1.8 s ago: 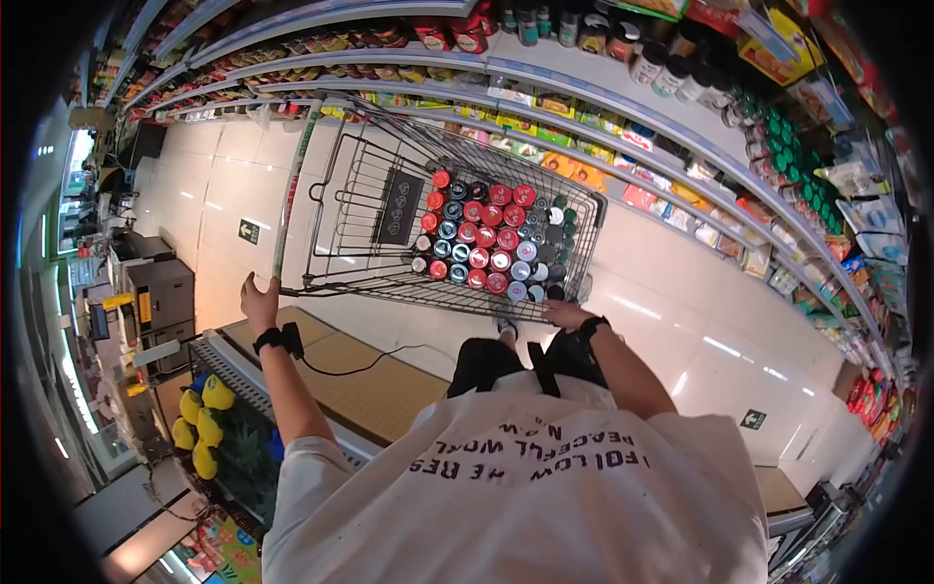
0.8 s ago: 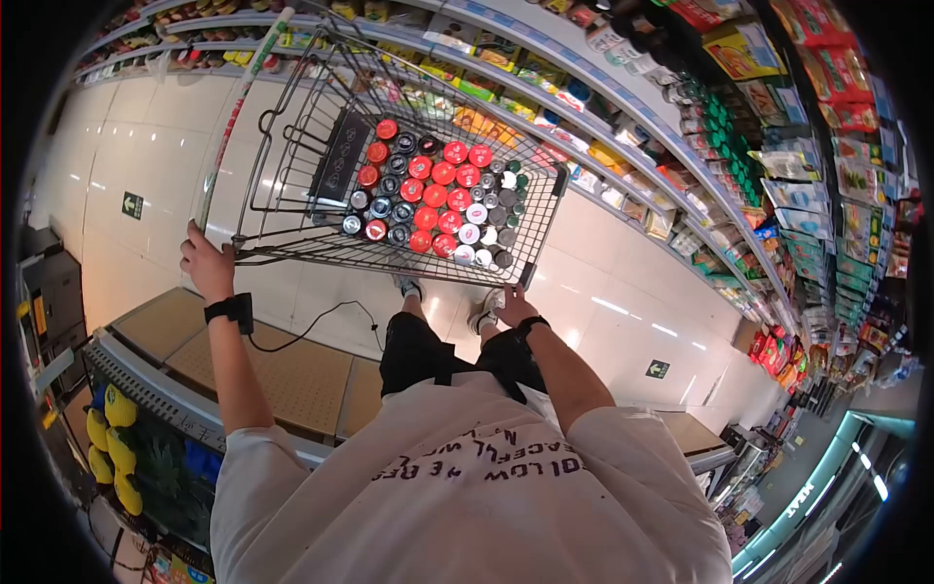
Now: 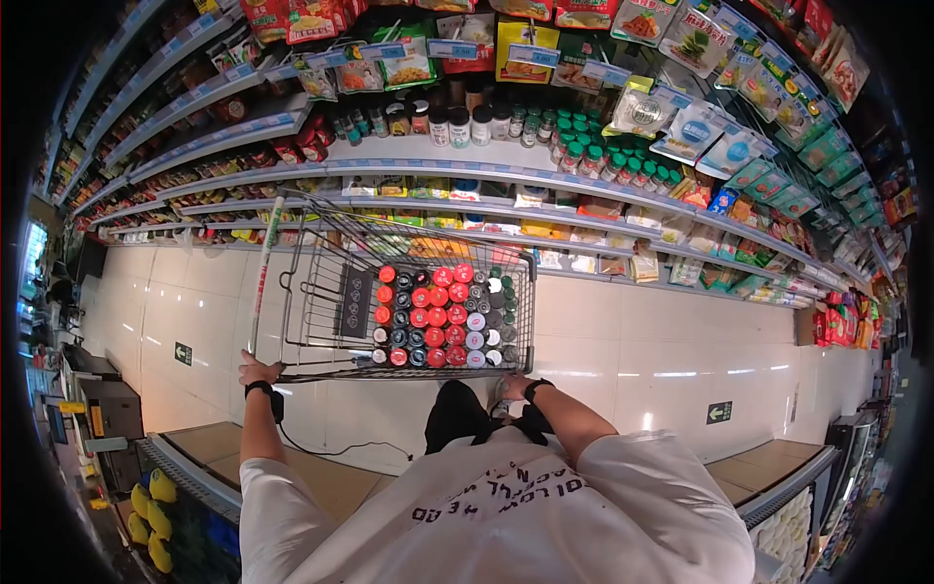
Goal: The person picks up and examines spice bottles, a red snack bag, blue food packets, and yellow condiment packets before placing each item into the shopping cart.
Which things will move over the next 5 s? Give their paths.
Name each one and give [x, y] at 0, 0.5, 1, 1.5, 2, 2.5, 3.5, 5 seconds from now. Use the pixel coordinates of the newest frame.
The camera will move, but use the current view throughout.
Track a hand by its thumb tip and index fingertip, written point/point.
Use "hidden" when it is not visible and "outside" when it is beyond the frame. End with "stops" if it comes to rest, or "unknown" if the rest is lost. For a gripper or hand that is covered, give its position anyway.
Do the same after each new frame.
wire shopping cart: [404, 299] [435, 301] [453, 307] stops
green-capped spice bottle: [572, 156] [572, 156] [572, 156] [571, 156] [570, 157] [538, 179] [473, 313] [469, 337]
green-capped spice bottle: [591, 161] [591, 161] [591, 161] [593, 158] [592, 155] [620, 183] [540, 302] [542, 328]
left hand: [280, 366]/[239, 348] [313, 371]/[265, 348] [329, 338]/[288, 318] [583, 172]/[561, 158] [585, 159]/[570, 153] [535, 177]/[527, 173] [461, 297]/[484, 294] [455, 318]/[493, 324]
right hand: [498, 397]/[503, 373] [525, 400]/[535, 374] [579, 326]/[578, 321] [589, 173]/[595, 166] [584, 163]/[595, 158] [615, 194]/[617, 185] [552, 278]/[522, 284] [553, 296]/[525, 312]

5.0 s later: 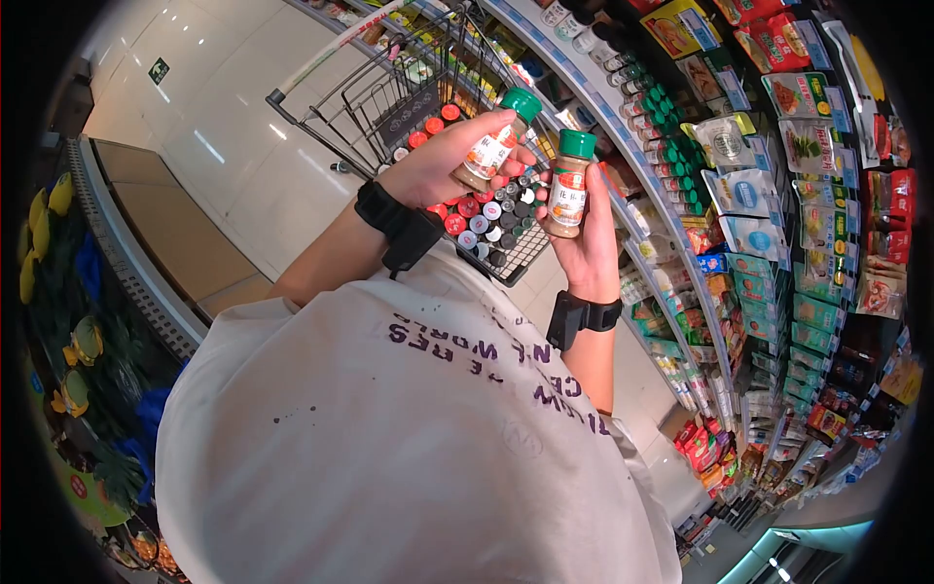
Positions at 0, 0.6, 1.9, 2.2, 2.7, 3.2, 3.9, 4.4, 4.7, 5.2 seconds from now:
green-capped spice bottle: [496, 140] [507, 147] [403, 95] [401, 138] hidden hidden [397, 162] stops
green-capped spice bottle: [569, 184] [566, 180] [515, 158] [460, 145] [410, 138] [403, 144] [414, 146] stops
left hand: [504, 110]/[529, 145] [515, 108]/[536, 145] [416, 103]/[406, 90] [402, 144]/[399, 128] [398, 158]/[389, 144] [393, 165]/[385, 149] [387, 133]/[375, 136] [648, 147]/[640, 144] [677, 166]/[684, 156] [668, 165]/[676, 149]
right hand: [598, 167]/[559, 162] [590, 169]/[555, 162] [502, 166]/[513, 149] [446, 151]/[457, 141] [408, 146]/[412, 133] [406, 151]/[405, 137] [496, 206]/[500, 197] [675, 193]/[682, 188] [681, 175]/[691, 173] [671, 175]/[679, 173]

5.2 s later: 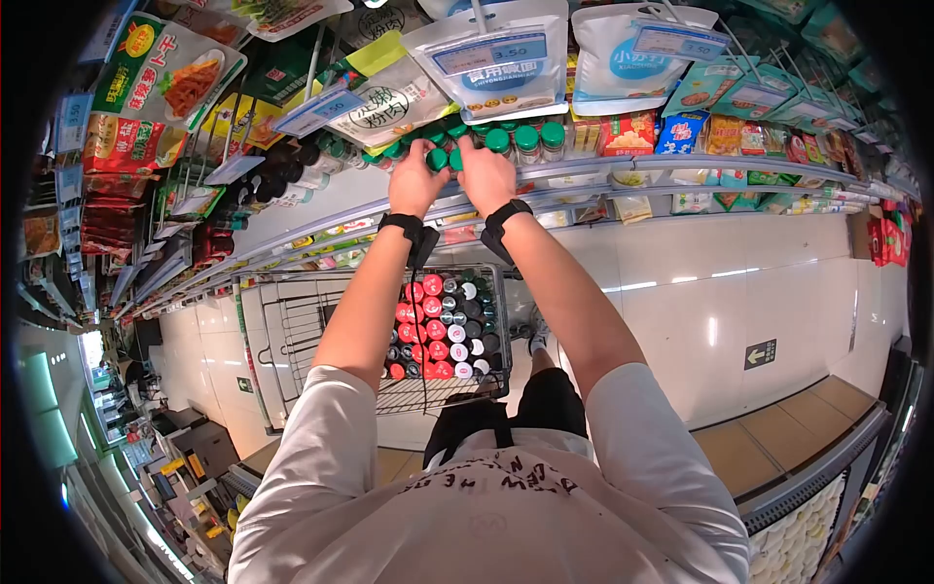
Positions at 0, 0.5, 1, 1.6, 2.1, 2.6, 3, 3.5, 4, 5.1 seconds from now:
green-capped spice bottle: [436, 162] [412, 216] [344, 398] [245, 470] [268, 444] [268, 443] [265, 443] [262, 446] stops
green-capped spice bottle: [458, 161] [462, 196] [376, 394] [272, 460] [294, 449] [351, 388] [480, 435] [298, 450] [284, 447] [287, 453]
left hand: [448, 171]/[431, 147] [397, 217]/[390, 206] [323, 377]/[346, 372] [230, 473]/[242, 445] [247, 434]/[263, 424] [250, 434]/[265, 425] [249, 432]/[261, 426] [245, 437]/[259, 431] [237, 436]/[250, 430] [241, 439]/[255, 440]
right hand: [465, 173]/[471, 153] [457, 204]/[468, 177] [364, 385]/[366, 372] [275, 471]/[262, 441] [281, 441]/[284, 429] [329, 373]/[343, 362] [470, 415]/[479, 395] [287, 446]/[289, 426] [275, 436]/[273, 429] [277, 441]/[281, 441]

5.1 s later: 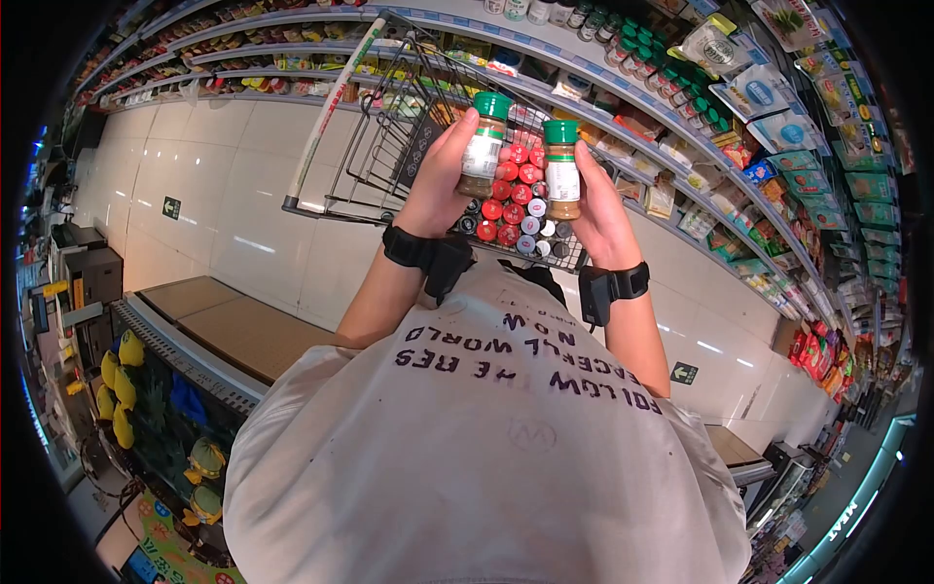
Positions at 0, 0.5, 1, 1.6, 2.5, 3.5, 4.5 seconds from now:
green-capped spice bottle: [483, 146] [483, 150] [496, 156] [511, 154] [638, 171] [616, 182] [440, 144]
green-capped spice bottle: [562, 169] [565, 175] [568, 179] [575, 178] [695, 188] [685, 189] [542, 153]
left hand: [469, 113]/[497, 129] [478, 119]/[498, 130] [481, 120]/[514, 141] [503, 117]/[532, 137] [644, 140]/[650, 153] [610, 156]/[609, 159] [448, 143]/[430, 137]
right hand: [582, 144]/[551, 152] [580, 148]/[553, 153] [582, 153]/[558, 155] [589, 158]/[563, 161] [704, 170]/[680, 170] [689, 175]/[670, 174] [539, 161]/[540, 141]

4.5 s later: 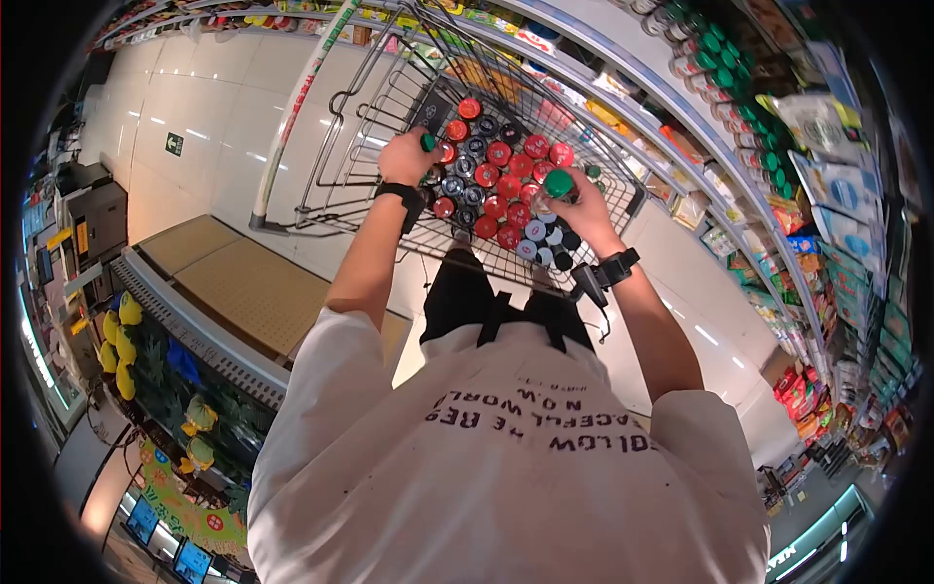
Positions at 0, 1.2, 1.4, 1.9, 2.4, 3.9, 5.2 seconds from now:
green-capped spice bottle: [553, 191] [447, 129] [452, 123] [460, 133] stops
green-capped spice bottle: hidden hidden hidden [761, 164] [764, 161] [663, 201] [679, 336]
green-capped spice bottle: hidden hidden hidden [772, 181] [778, 180] [742, 287] [731, 365]
left hand: [441, 150]/[421, 138] [450, 153]/[439, 140] [448, 144]/[435, 129] [480, 134]/[469, 134] [780, 196]/[784, 170] [695, 214]/[695, 210] [736, 381]/[735, 364]
right hand: [546, 202]/[555, 173] [451, 133]/[451, 114] [459, 132]/[465, 106] [625, 204]/[632, 190] [784, 188]/[794, 187] [774, 295]/[764, 281] [763, 376]/[746, 364]

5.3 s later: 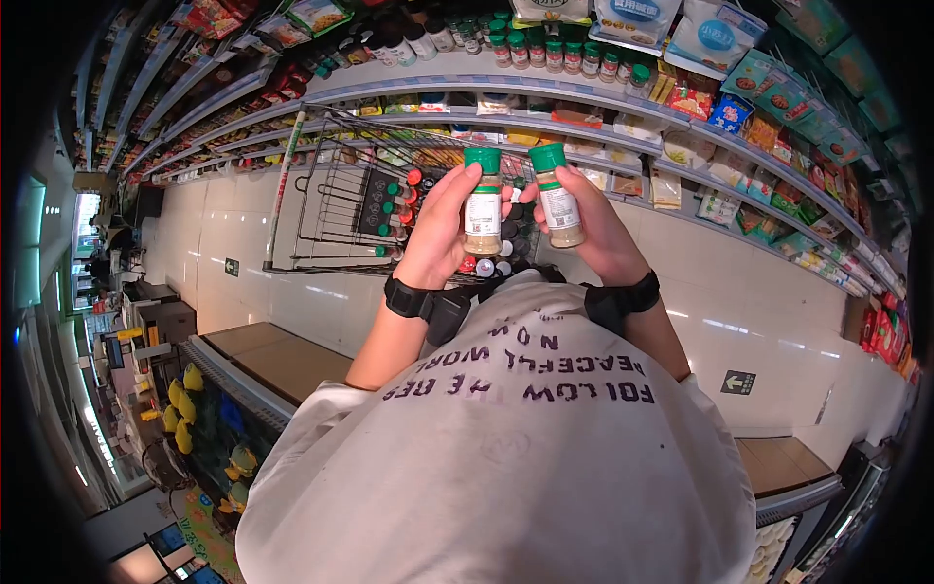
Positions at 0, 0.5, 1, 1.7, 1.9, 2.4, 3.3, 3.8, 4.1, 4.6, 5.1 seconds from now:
green-capped spice bottle: [483, 200] [492, 199] [479, 181] [474, 189] [475, 188] [470, 192] [467, 200] [449, 202] [399, 218] [363, 238] [385, 241]
green-capped spice bottle: [556, 196] [560, 194] [558, 184] [563, 189] [564, 187] [561, 196] [558, 198] [550, 198] [529, 206] [486, 199] [432, 179]
left hand: [474, 168]/[493, 168] [473, 164]/[507, 170] [479, 154]/[494, 157] [473, 159]/[492, 168] [471, 162]/[492, 173] [461, 163]/[491, 177] [456, 171]/[487, 184] [437, 175]/[467, 179] [385, 199]/[394, 194] [361, 230]/[344, 220] [385, 240]/[374, 233]
right hand: [563, 168]/[537, 171] [570, 163]/[541, 173] [575, 157]/[549, 160] [572, 159]/[547, 168] [567, 164]/[550, 167] [566, 173]/[548, 171] [560, 168]/[538, 171] [560, 169]/[534, 174] [526, 188]/[522, 180] [471, 203]/[479, 183] [422, 184]/[427, 168]

